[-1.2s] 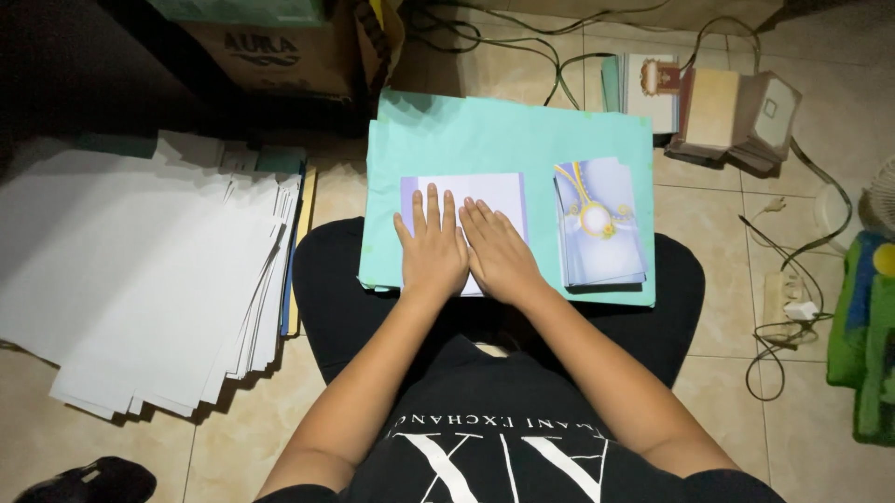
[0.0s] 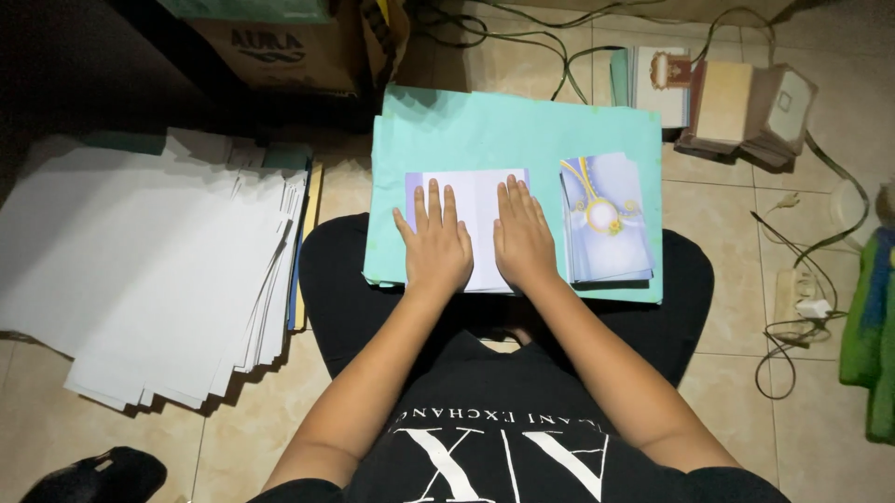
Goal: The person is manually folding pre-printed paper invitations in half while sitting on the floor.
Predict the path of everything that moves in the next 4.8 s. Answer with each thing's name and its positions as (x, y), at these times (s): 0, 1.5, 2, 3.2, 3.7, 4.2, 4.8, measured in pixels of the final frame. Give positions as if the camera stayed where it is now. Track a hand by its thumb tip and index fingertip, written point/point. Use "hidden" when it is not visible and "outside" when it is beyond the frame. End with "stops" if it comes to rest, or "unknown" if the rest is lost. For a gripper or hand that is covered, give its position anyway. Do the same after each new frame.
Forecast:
lavender invitation card with gold pendant design: (607, 215) (612, 223) (562, 211) (470, 229) stops
left hand: (461, 224)/(448, 189) (477, 248)/(483, 219) (490, 233)/(492, 217) (446, 231)/(415, 193) (455, 234)/(427, 206) (464, 237)/(430, 204) (465, 238)/(427, 205)
right hand: (497, 221)/(500, 186) (610, 244)/(663, 232) (542, 261)/(542, 239) (485, 299)/(508, 233) (487, 296)/(511, 230) (484, 238)/(467, 207) (479, 210)/(468, 179)

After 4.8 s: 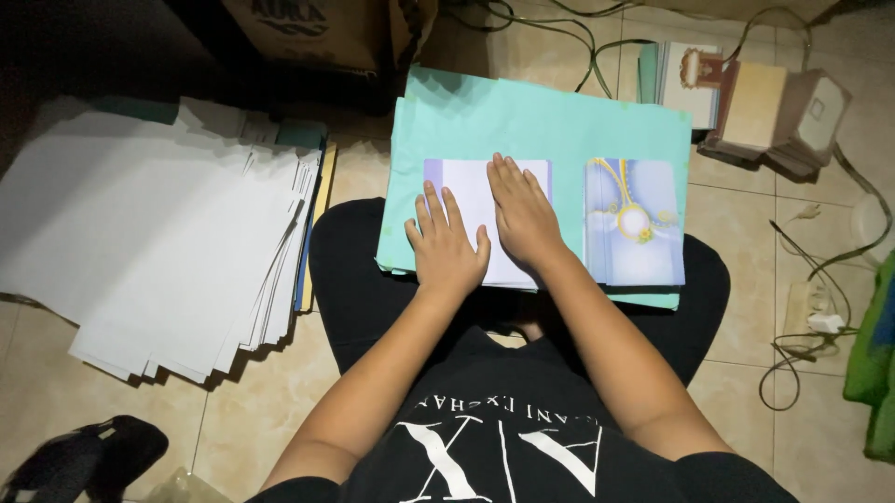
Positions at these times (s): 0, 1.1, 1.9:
left hand: (483, 228)/(445, 191) (504, 252)/(505, 212) (501, 247)/(500, 207)
right hand: (499, 200)/(489, 167) (524, 221)/(513, 186) (521, 220)/(513, 189)

